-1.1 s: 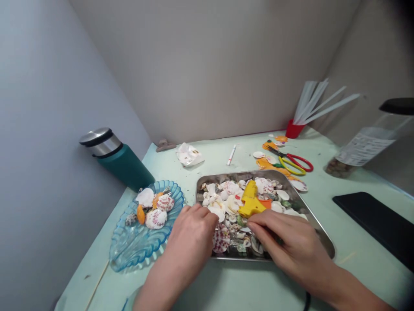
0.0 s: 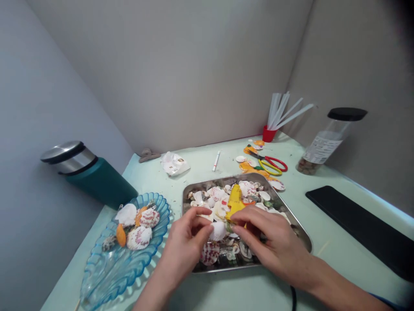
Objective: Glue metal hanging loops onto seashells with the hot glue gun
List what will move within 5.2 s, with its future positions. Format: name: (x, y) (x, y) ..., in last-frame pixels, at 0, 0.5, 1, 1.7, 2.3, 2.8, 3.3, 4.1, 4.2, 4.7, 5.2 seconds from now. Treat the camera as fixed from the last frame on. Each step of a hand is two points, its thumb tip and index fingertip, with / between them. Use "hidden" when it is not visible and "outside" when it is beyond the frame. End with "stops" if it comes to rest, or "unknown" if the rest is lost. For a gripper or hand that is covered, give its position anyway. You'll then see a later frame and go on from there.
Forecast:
yellow hot glue gun: (236, 202) (237, 206) (241, 208) (226, 208) (226, 208) (226, 208) (226, 208) (226, 208) (226, 208) (226, 208) (231, 209)
white scallop shell: (218, 231) (212, 241) stops
small metal hanging loop: hidden hidden hidden hidden hidden hidden hidden hidden (210, 213) (213, 219) (213, 222)
left hand: (212, 226)/(213, 217) (194, 206)/(197, 210) (207, 196)/(206, 191) (211, 241)/(218, 222) (214, 242)/(219, 229) (211, 240)/(217, 226) (210, 236)/(214, 230) (211, 231)/(212, 220) (210, 229)/(211, 217) (209, 223)/(211, 218) (210, 223)/(209, 226)
right hand: (239, 228)/(233, 226) (249, 216)/(245, 212) (252, 221)/(249, 211) (244, 234)/(249, 244) unknown

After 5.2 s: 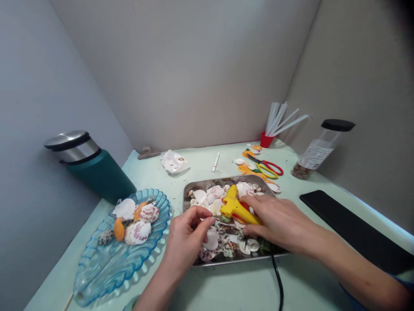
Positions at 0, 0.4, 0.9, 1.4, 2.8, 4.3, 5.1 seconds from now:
yellow hot glue gun: (234, 205) (249, 193) (245, 190) (248, 194) (242, 227) (237, 233) (243, 230)
small metal hanging loop: (216, 217) (214, 214) (221, 218) (221, 216) (205, 208) stops
left hand: (213, 218)/(211, 221) (212, 214)/(208, 215) (220, 219)/(215, 221) (220, 218)/(217, 219) (204, 206)/(200, 211) (204, 205)/(199, 211) (201, 211)/(204, 211)
right hand: (246, 223)/(243, 207) (252, 204)/(243, 187) (229, 212)/(227, 201) (229, 216)/(228, 209) (242, 233)/(243, 235) (238, 239)/(235, 229) (241, 239)/(241, 237)

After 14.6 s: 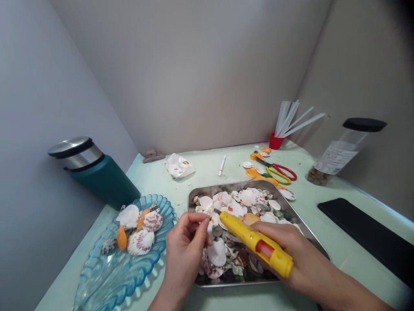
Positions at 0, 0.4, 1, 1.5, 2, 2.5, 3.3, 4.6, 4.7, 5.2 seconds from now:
yellow hot glue gun: (256, 240) (256, 239) (256, 242) (256, 239) (256, 238) (256, 239) (256, 242) (256, 238) (256, 239) (258, 221)
right hand: (250, 249)/(257, 258) (250, 250)/(255, 258) (249, 252)/(251, 259) (252, 251)/(254, 259) (252, 251)/(250, 254) (253, 251)/(251, 257) (250, 252)/(256, 261) (249, 250)/(251, 257) (250, 250)/(251, 258) (256, 232)/(252, 224)

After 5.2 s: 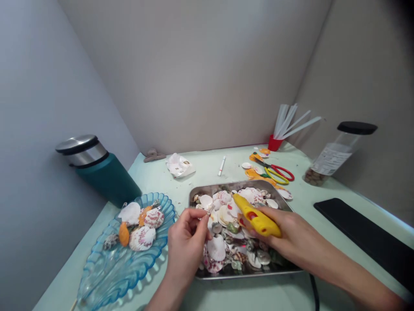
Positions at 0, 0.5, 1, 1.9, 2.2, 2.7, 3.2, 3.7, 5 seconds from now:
yellow hot glue gun: (256, 218) (244, 218) (242, 200) stops
small metal hanging loop: (209, 213) (207, 212) (204, 213) (214, 217) (214, 219) (216, 221) (218, 223) (218, 223) hidden
speckled cone-shaped shell: (217, 227) (217, 227) (222, 227) (237, 225) (240, 219) (235, 212) (226, 218) (224, 222) (225, 223)
left hand: (208, 216)/(206, 218) (207, 214)/(204, 216) (205, 211)/(201, 215) (212, 221)/(210, 224) (212, 221)/(211, 224) (214, 223)/(214, 228) (216, 225)/(216, 228) (216, 226)/(218, 231) (225, 232)/(222, 222)
right hand: (255, 228)/(251, 221) (252, 219)/(254, 211) (220, 225)/(218, 229) (236, 219)/(232, 225) (239, 207)/(233, 221) (232, 212)/(229, 209) (229, 222)/(219, 213) (234, 223)/(217, 217) (229, 220)/(226, 230)

